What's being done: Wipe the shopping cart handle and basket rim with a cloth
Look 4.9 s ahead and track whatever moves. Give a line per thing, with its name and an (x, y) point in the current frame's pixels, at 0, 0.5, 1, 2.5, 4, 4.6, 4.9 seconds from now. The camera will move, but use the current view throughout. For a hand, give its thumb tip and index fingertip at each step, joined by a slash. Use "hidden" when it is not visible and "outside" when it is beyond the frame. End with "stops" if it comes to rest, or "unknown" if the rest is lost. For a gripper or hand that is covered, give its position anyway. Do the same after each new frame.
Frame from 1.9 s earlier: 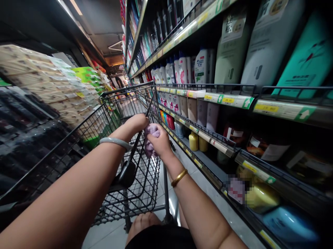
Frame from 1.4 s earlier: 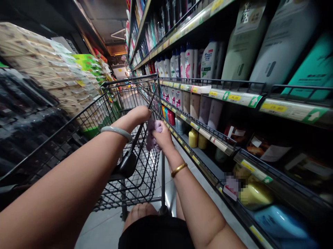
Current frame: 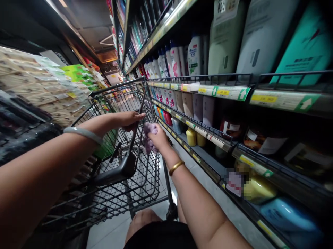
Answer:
black wire shopping cart: (119, 149) (122, 148) (123, 145) (126, 138) (125, 138) (120, 135) (119, 135)
light purple cloth: (150, 136) (154, 138) hidden (158, 133) (171, 132) (161, 125) (147, 133)
left hand: (145, 115)/(140, 127) (142, 117)/(144, 122) (148, 114)/(148, 117) (120, 158)/(114, 163) (149, 130)/(138, 142) (121, 139)/(110, 155) (126, 137)/(111, 156)

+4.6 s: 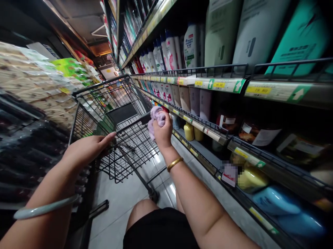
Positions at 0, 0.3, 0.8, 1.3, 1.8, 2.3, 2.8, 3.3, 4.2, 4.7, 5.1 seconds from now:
black wire shopping cart: (116, 130) (114, 131) (115, 132) (118, 134) (114, 138) (101, 142) (103, 141) (89, 148) (89, 146) stops
light purple cloth: (157, 120) (142, 128) (146, 125) (159, 121) (138, 125) (144, 128) (148, 128) (146, 132) (131, 137) (130, 138) (123, 147)
left hand: (116, 135)/(107, 151) (121, 132)/(108, 152) (122, 134)/(110, 154) (132, 133)/(120, 155) (132, 133)/(124, 149) (131, 137)/(126, 145) (126, 148)/(117, 147) (126, 143)/(117, 149) (120, 142)/(114, 153) (112, 143)/(110, 156) (111, 143)/(110, 155)
right hand: (155, 122)/(155, 114) (146, 128)/(143, 121) (150, 125)/(147, 119) (164, 118)/(162, 113) (145, 127)/(143, 120) (148, 128)/(149, 121) (152, 126)/(152, 119) (148, 131)/(148, 123) (135, 134)/(132, 126) (134, 133)/(130, 126) (124, 140)/(120, 137)

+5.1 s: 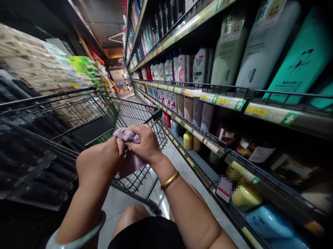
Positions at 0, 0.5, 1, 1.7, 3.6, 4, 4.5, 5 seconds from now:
black wire shopping cart: (99, 140) (96, 141) (94, 142) (94, 141) (95, 137) (96, 134) (91, 140) (90, 141)
light purple cloth: (129, 145) (129, 140) (144, 135) (147, 136) hidden (155, 137) (160, 127) (161, 125)
left hand: (119, 141)/(114, 152) (118, 141)/(114, 154) (118, 142)/(114, 155) (118, 142)/(114, 154) (129, 132)/(126, 141) (138, 124)/(137, 130) (145, 129)/(145, 135) (129, 129)/(127, 142)
right hand: (130, 139)/(128, 136) (134, 137)/(132, 132) (146, 132)/(146, 126) (149, 132)/(150, 127) unknown

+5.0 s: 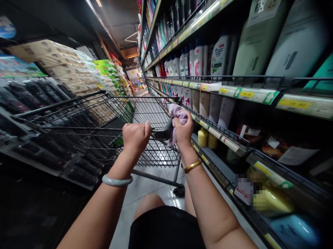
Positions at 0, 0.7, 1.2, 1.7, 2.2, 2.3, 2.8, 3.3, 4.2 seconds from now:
black wire shopping cart: (116, 133) (116, 131) (118, 131) (126, 128) (127, 128) (126, 128) (125, 128) (120, 130) (127, 131)
light purple cloth: (177, 119) (181, 125) (186, 122) (191, 119) (191, 120) (191, 116) (189, 112) (182, 110) (185, 118)
left hand: (147, 123)/(145, 135) (152, 120)/(150, 131) (165, 114)/(161, 124) (169, 112)/(164, 122) (167, 113)/(163, 122) (167, 113)/(164, 122) (142, 121)/(137, 123) (131, 119)/(121, 127) (152, 116)/(143, 122)

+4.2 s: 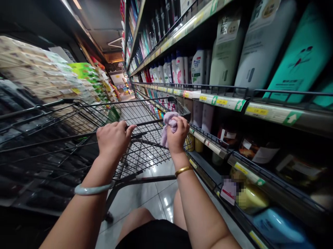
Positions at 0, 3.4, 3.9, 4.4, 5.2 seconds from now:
black wire shopping cart: (104, 144) hidden (115, 157) (113, 157) (101, 159)
light purple cloth: (169, 126) (176, 127) (173, 130) (156, 126) (161, 131)
right hand: (170, 125)/(169, 120) (177, 126)/(178, 123) (178, 125)/(180, 123) (154, 127)/(157, 123) (163, 132)/(164, 128)

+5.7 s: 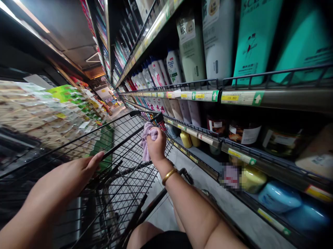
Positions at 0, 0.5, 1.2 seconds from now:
black wire shopping cart: (95, 180) (96, 180) (85, 191)
light purple cloth: (149, 138) (148, 139) (132, 147)
right hand: (148, 136)/(148, 131) (149, 137)/(149, 132) (132, 146)/(130, 142)

